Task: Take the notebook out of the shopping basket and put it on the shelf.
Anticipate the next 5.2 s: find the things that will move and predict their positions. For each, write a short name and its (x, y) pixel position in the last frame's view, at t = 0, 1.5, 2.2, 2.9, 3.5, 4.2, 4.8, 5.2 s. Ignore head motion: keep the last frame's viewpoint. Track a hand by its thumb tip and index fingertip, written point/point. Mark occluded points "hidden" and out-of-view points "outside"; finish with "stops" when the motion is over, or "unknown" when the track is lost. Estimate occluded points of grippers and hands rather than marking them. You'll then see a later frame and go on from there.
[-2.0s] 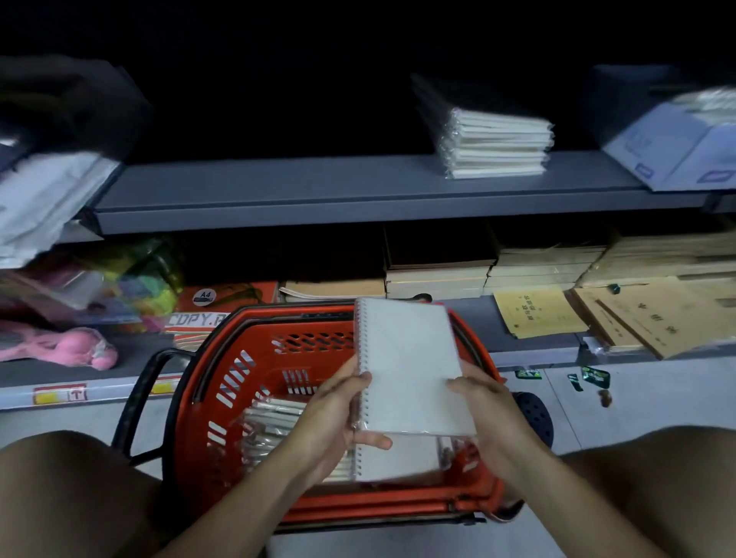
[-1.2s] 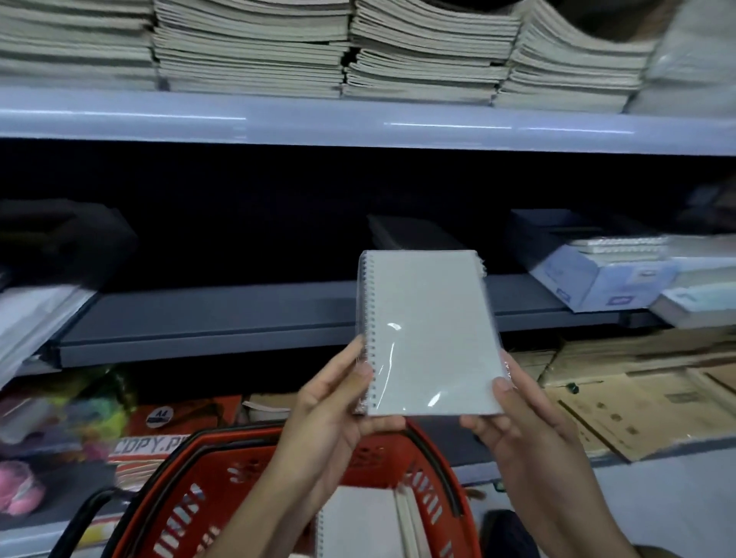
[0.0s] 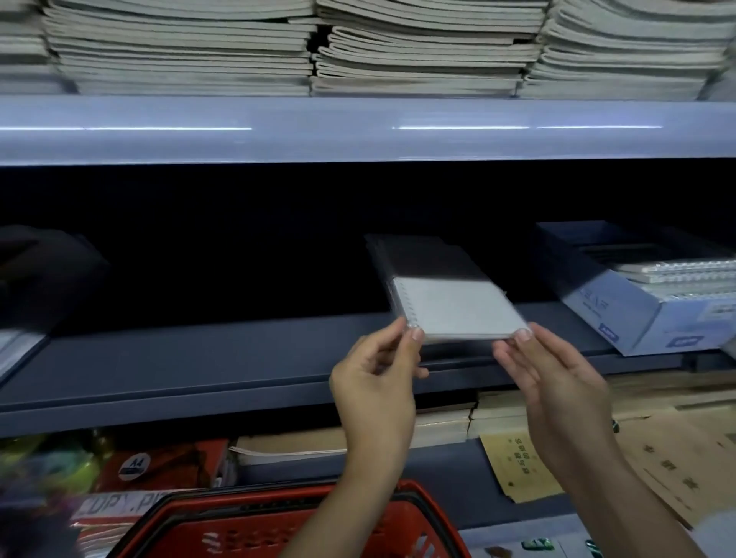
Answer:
small white spiral notebook: (446, 297) (432, 267) (432, 267) (432, 267) (432, 267) hidden hidden hidden
small white spiral notebook: hidden outside outside outside (474, 390) (448, 276) (439, 257) (440, 260)
left hand: (415, 331)/(409, 316) outside outside outside/(320, 544) (394, 463)/(397, 405) (412, 312)/(402, 295) (398, 286)/(410, 289) (357, 423)/(366, 431)
right hand: (520, 335)/(524, 323) outside outside outside (559, 486)/(559, 443) (510, 318)/(501, 317) (465, 287)/(462, 286) (425, 459)/(419, 469)

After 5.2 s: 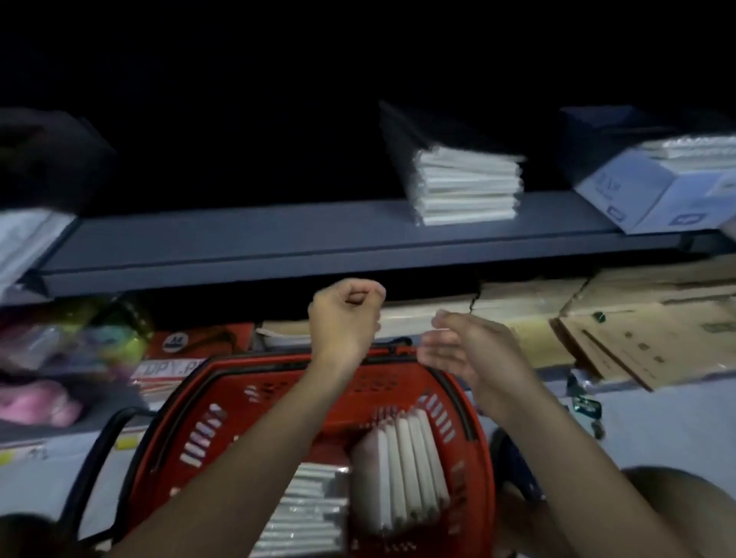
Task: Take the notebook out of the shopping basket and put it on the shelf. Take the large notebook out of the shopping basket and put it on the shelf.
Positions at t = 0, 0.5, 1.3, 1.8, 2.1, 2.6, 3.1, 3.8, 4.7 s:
large plastic-wrapped spiral notebook: (370, 481) (368, 480) (351, 475) (361, 423) (376, 386) (271, 338) (278, 245) (284, 207) (292, 209)
left hand: (376, 289)/(384, 293) (355, 492)/(369, 480) (341, 461)/(358, 456) (321, 443)/(319, 432) (296, 422)/(321, 426) (176, 294)/(211, 293) (231, 294)/(216, 254) (245, 236)/(231, 222) (302, 393)/(290, 379)
right hand: (436, 314)/(431, 323) (378, 484)/(380, 484) (359, 472)/(361, 482) (400, 394)/(412, 419) (457, 360)/(444, 366) (352, 358)/(360, 348) (318, 273)/(334, 275) (324, 230)/(343, 232) (353, 428)/(366, 438)

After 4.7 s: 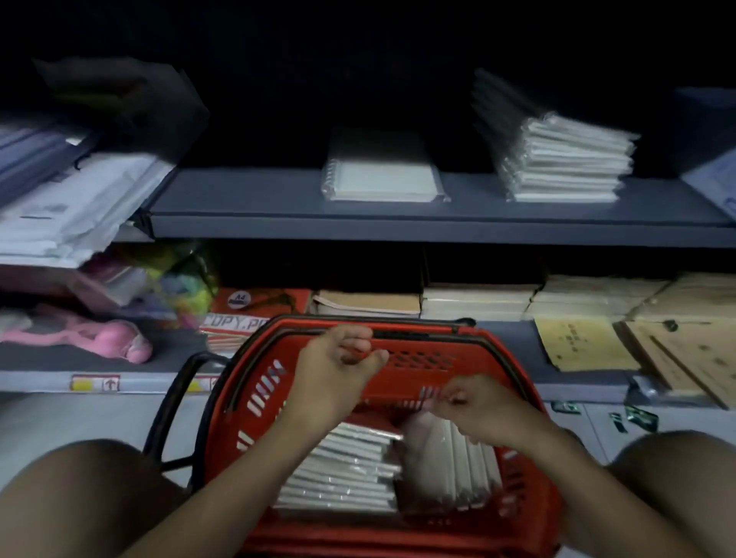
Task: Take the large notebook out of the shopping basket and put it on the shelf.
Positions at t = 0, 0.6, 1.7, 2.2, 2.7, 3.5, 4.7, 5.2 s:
large plastic-wrapped spiral notebook: (430, 458) (421, 454) (376, 360) (342, 312) (370, 190) (369, 167) (376, 173) (376, 173)
left hand: (382, 354)/(372, 338) (389, 434)/(384, 422) (326, 409)/(348, 367) (285, 314)/(292, 266) (326, 240)/(306, 200) (312, 235)/(322, 207) (375, 347)/(365, 313) (385, 409)/(388, 384)
right hand: (426, 395)/(436, 407) (416, 456)/(435, 452) (430, 436)/(422, 389) (438, 367)/(419, 338) (433, 230)/(422, 223) (425, 235)/(429, 208) (425, 373)/(430, 371) (443, 447)/(459, 446)

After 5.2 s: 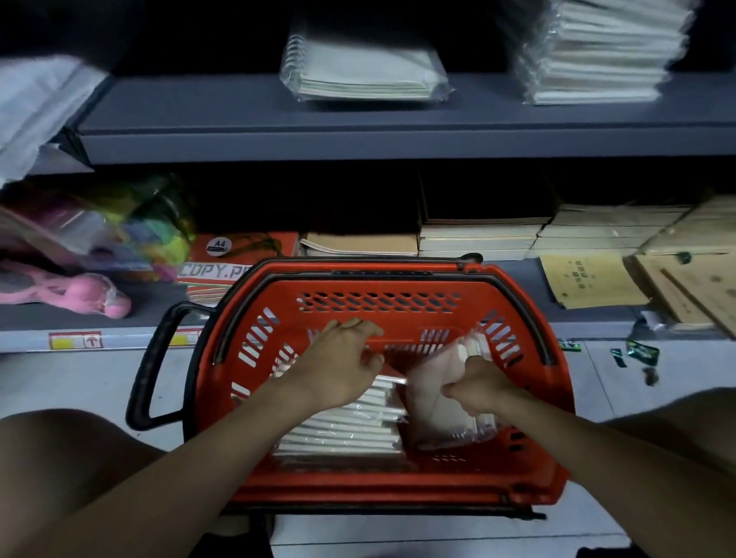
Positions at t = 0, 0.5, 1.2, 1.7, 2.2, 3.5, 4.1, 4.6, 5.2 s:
large plastic-wrapped spiral notebook: (439, 397) (428, 390) (460, 160) (372, 40) (374, 49) (351, 3) (361, 39) stops
large plastic-wrapped spiral notebook: hidden hidden (447, 388) (447, 388) (447, 388) (447, 388) (447, 388) (451, 389) (437, 367)
left hand: (381, 350)/(384, 325) (393, 351)/(392, 325) (346, 218)/(348, 228) (276, 63)/(313, 50) (329, 155)/(277, 59) (316, 158)/(297, 60) (351, 264)/(370, 215) (367, 358)/(381, 327) (362, 376)/(374, 352)
right hand: (444, 386)/(460, 384) (433, 393)/(446, 394) (575, 151)/(546, 153) (428, 169)/(420, 156) (394, 126)/(367, 162) (431, 99)/(436, 39) (432, 338)/(431, 332) (451, 360)/(454, 342) (442, 332)/(443, 324)

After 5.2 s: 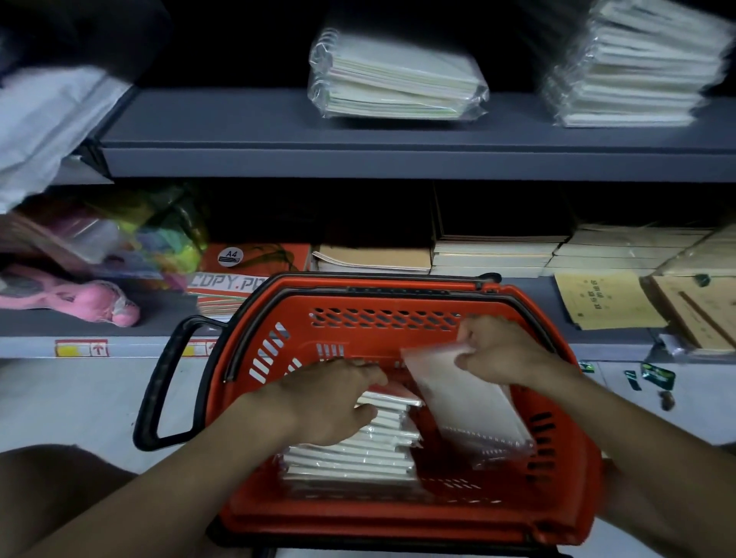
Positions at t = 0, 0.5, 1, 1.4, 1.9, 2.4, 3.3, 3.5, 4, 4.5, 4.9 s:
large plastic-wrapped spiral notebook: (466, 400) (423, 295) (404, 98) (392, 28) outside outside (399, 34) stops
large wrapped spiral notebook marked 10: hidden (478, 411) (478, 411) (478, 411) (478, 411) (478, 411) (478, 411) (478, 411) (479, 404) (443, 332) (441, 269)
left hand: (381, 401)/(392, 375) (400, 369)/(358, 392) (323, 182)/(402, 246) (340, 171)/(316, 112) (342, 110)/(301, 71) (321, 124)/(301, 16) (355, 205)/(353, 122) (392, 306)/(406, 245) (408, 419)/(424, 369) (389, 408)/(376, 389) (439, 388)/(424, 370)
right hand: (461, 354)/(461, 346) (536, 281)/(532, 273) (533, 190)/(529, 183) (489, 139)/(480, 136) (480, 127)/(499, 83) (485, 94)/(500, 74) (486, 206)/(481, 222) (462, 313)/(481, 333) (475, 387)/(484, 390) (465, 319)/(465, 323) (543, 267)/(504, 248)

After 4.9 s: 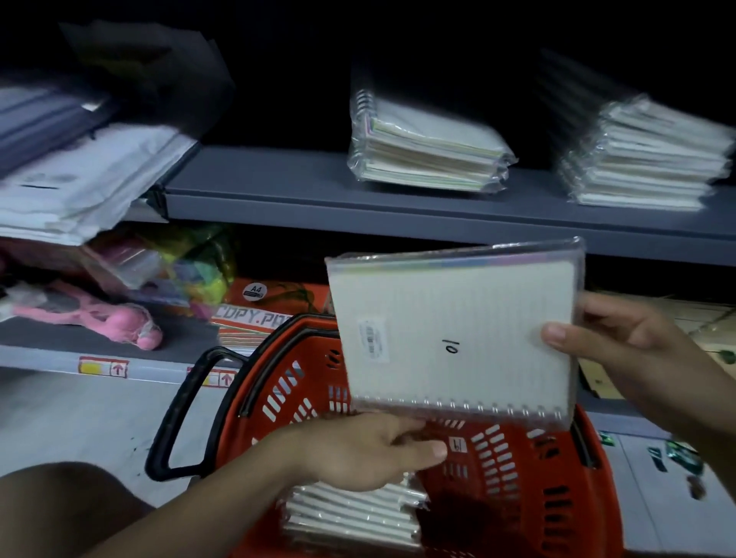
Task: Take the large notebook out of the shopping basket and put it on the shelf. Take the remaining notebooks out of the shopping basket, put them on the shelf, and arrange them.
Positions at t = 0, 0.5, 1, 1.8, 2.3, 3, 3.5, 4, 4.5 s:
large plastic-wrapped spiral notebook: (425, 181) (425, 181) (425, 181) (425, 181) (433, 174) stops
large plastic-wrapped spiral notebook: (428, 169) (428, 169) (428, 169) (428, 169) (434, 162) (442, 157) stops
large plastic-wrapped spiral notebook: (430, 155) (430, 155) (430, 155) (430, 155) (435, 149) (444, 142) stops
large plastic-wrapped spiral notebook: (430, 127) (430, 127) (430, 127) (430, 127) (438, 132) (447, 125) stops
large wrapped spiral notebook marked 10: (458, 334) (435, 138) (434, 70) (432, 81) (434, 91) (442, 83) (446, 94) stops
left hand: (448, 445)/(434, 425) (427, 284)/(426, 242) (365, 194)/(339, 131) (384, 87)/(361, 62) (408, 157)/(376, 83) (427, 101)/(406, 107) (336, 221)/(313, 186) (344, 437)/(316, 415) (346, 443)/(349, 434)
right hand: (555, 336)/(518, 314) (516, 245)/(490, 218) (518, 209)/(517, 188) (490, 119)/(509, 124) (459, 176)/(479, 147) (469, 124)/(487, 119) (501, 283)/(500, 261) (402, 437)/(409, 451) (410, 461)/(410, 462)

